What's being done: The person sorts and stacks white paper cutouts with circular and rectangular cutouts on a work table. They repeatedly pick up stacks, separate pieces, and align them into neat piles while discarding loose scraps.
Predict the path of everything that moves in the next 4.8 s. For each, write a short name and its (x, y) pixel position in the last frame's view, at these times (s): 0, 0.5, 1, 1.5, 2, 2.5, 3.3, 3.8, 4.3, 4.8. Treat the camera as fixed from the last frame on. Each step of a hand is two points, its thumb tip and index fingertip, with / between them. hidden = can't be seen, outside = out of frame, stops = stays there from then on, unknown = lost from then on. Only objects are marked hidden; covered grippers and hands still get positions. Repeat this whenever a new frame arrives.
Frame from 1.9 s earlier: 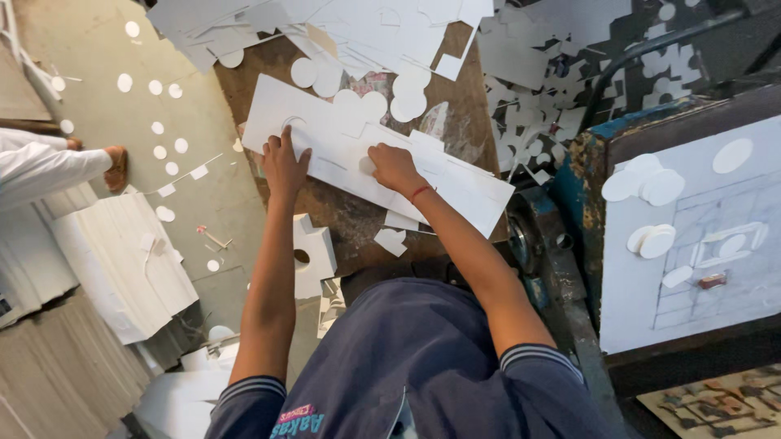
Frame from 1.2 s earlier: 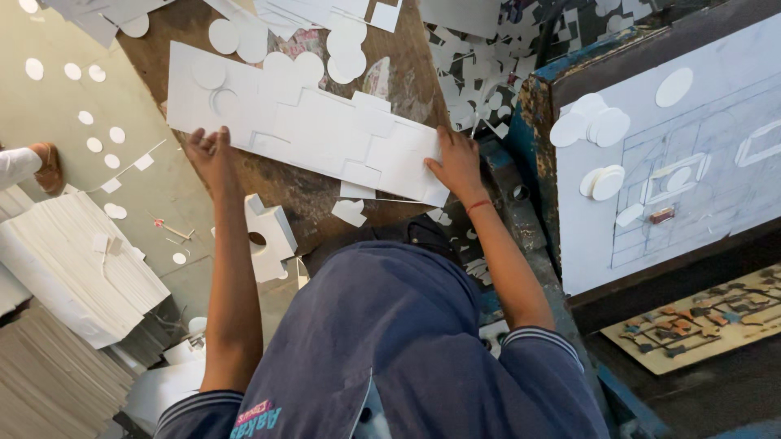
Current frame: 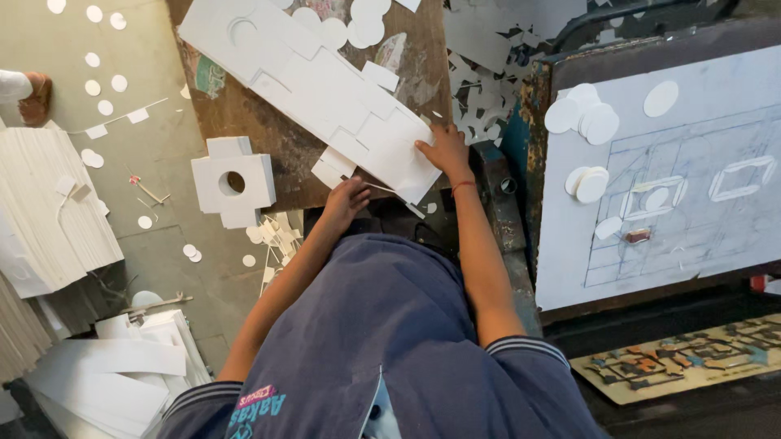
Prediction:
long stack of white die-cut sheets: (311, 88) (313, 94) (311, 94) (314, 91) (315, 98) (313, 99) (298, 89) (288, 61) (296, 79) (294, 70)
left hand: (361, 171)/(367, 168) (361, 184)/(370, 176) (368, 186)/(375, 182) (386, 168)/(392, 174) (380, 172)/(384, 179) (355, 159)/(368, 169) (346, 93)/(343, 65) (325, 63)/(337, 60) (346, 101)/(344, 75) (341, 86)/(346, 71)
right hand: (409, 141)/(427, 115) (417, 135)/(428, 117) (422, 123)/(428, 119) (400, 135)/(424, 115) (394, 126)/(415, 134) (401, 122)/(415, 139) (403, 152)/(408, 160) (362, 145)/(346, 163) (394, 171)/(401, 173) (376, 151)/(371, 159)

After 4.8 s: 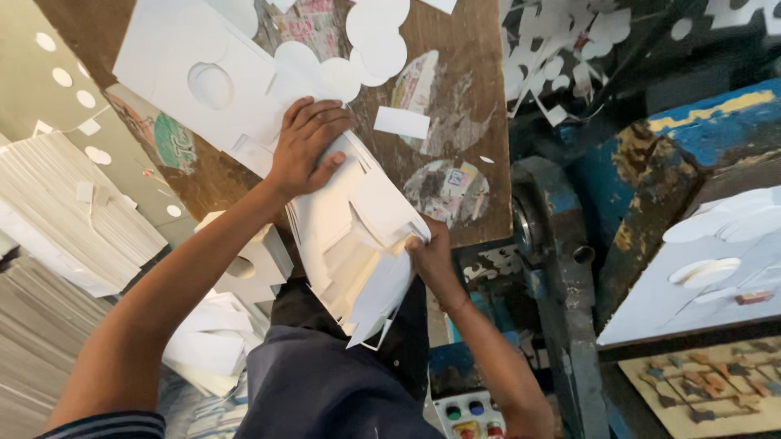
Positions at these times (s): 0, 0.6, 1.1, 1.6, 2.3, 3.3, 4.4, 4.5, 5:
long stack of white die-cut sheets: (281, 137) (271, 127) (275, 126) (276, 125) (277, 121) (296, 134) (298, 110) stops
stack of white cross-shaped cutouts: hidden (402, 236) (422, 258) (429, 262) (398, 239) (419, 243) (424, 243) (429, 252) (421, 246)
single white cutout with round hole: hidden hidden hidden hidden (367, 156) (425, 160) (426, 242) (439, 267) hidden
left hand: (348, 154)/(351, 122) (337, 142)/(342, 104) (354, 139)/(346, 104) (350, 146)/(340, 114) (395, 245)/(393, 223) (403, 233)/(379, 205) (395, 213)/(382, 188) (392, 209)/(383, 189) (371, 190)/(382, 191)
right hand: (406, 233)/(399, 218) (387, 201)/(360, 191) (443, 207)/(407, 194) (464, 203)/(417, 204) (432, 180)/(425, 176) (456, 152)/(427, 164) (461, 268)/(445, 264) (465, 275)/(455, 273) (454, 269)/(450, 268)

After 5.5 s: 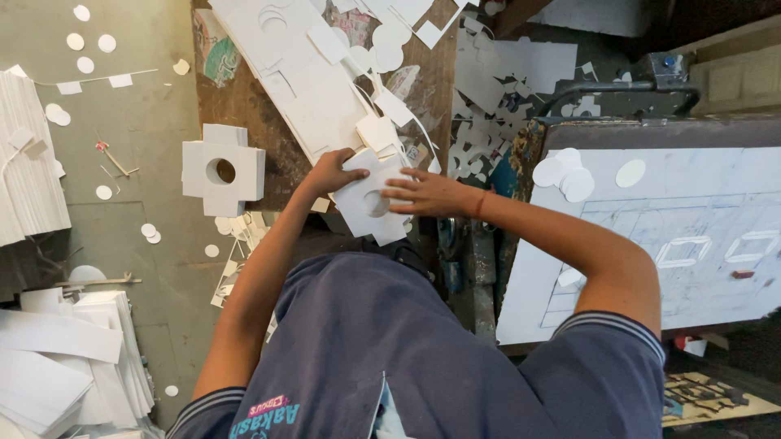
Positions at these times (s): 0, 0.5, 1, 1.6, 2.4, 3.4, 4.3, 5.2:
long stack of white die-cut sheets: (315, 80) (314, 83) (314, 84) (300, 73) stops
stack of white cross-shaped cutouts: (372, 199) (387, 212) (358, 225) (411, 106) (405, 67) (403, 82) (392, 158) (375, 210)
left hand: (368, 175)/(357, 163) (378, 200)/(365, 182) (323, 247)/(309, 228) (377, 102)/(370, 86) (370, 76)/(372, 34) (377, 90)/(378, 68) (375, 177)/(365, 148) (328, 205)/(334, 182)
right hand: (409, 203)/(385, 198) (371, 134)/(378, 130) (405, 130)/(416, 115) (434, 134)/(461, 101) (424, 96)/(455, 62) (431, 100)/(441, 77) (403, 170)/(440, 148) (396, 205)/(414, 171)

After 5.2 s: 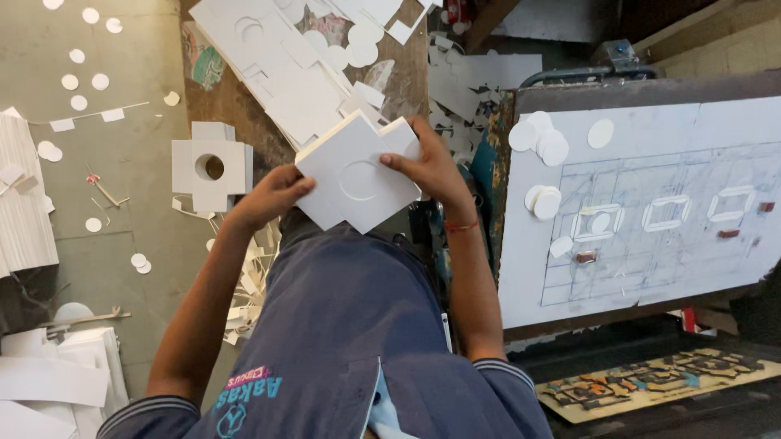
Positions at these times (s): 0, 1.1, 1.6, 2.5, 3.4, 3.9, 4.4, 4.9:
stack of white cross-shaped cutouts: (359, 174) (340, 146) (343, 146) (370, 150) (353, 143) (354, 142) (353, 143) (363, 126)
left hand: (313, 172)/(318, 159) (325, 162)/(314, 152) (331, 171)/(321, 169) (355, 179)/(345, 164) (334, 166)/(331, 164) (326, 171)/(317, 173) (324, 166)/(321, 166) (342, 155)/(340, 158)
right hand: (378, 160)/(393, 130) (352, 149)/(377, 131) (358, 150)/(387, 116) (390, 149)/(426, 117) (370, 139)/(412, 123) (374, 148)/(412, 104) (364, 144)/(415, 123) (371, 121)/(413, 114)

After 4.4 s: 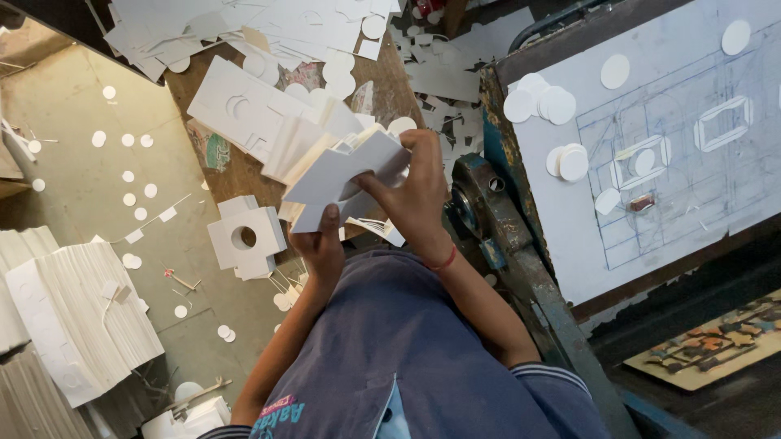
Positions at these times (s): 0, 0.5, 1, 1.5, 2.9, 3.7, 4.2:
stack of white cross-shaped cutouts: (345, 178) (348, 160) (356, 169) (333, 197) (352, 195) (346, 66) (346, 79)
left hand: (328, 207)/(327, 207) (340, 192)/(340, 194) (350, 212)/(347, 212) (295, 199)/(312, 185) (326, 209)/(332, 196) (347, 94)/(318, 68) (341, 100)/(320, 82)
right hand: (354, 176)/(393, 140) (354, 152)/(390, 132) (363, 155)/(390, 128) (388, 189)/(365, 166) (381, 183)/(383, 155) (354, 93)/(375, 62) (360, 99)/(370, 80)

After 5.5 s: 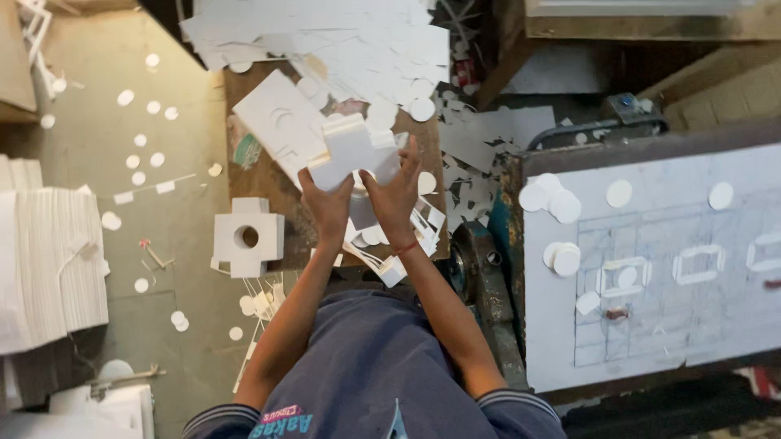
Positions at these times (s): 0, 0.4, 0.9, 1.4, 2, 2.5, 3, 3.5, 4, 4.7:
long stack of white die-cut sheets: (299, 137) (299, 137) (299, 137) (299, 137) (316, 159) (318, 156) (314, 145) (312, 129) (302, 130) (309, 143)
stack of white cross-shaped cutouts: (358, 165) (274, 238) (240, 229) stops
left hand: (352, 174)/(321, 165) (279, 228)/(251, 222) (257, 232)/(204, 206) (249, 243)/(220, 220) (221, 227)/(173, 205) (340, 215)/(334, 224) (340, 199)/(330, 184) (341, 192)/(338, 179) (340, 189)/(336, 174) (341, 185)/(336, 171)
right hand: (363, 172)/(412, 138) (297, 231)/(307, 211) (265, 231)/(273, 224) (260, 240)/(274, 233) (385, 209)/(381, 168) (366, 177)/(385, 178) (362, 196)/(371, 203) (347, 173)/(358, 182) (317, 147)/(331, 155) (356, 185)/(370, 171)

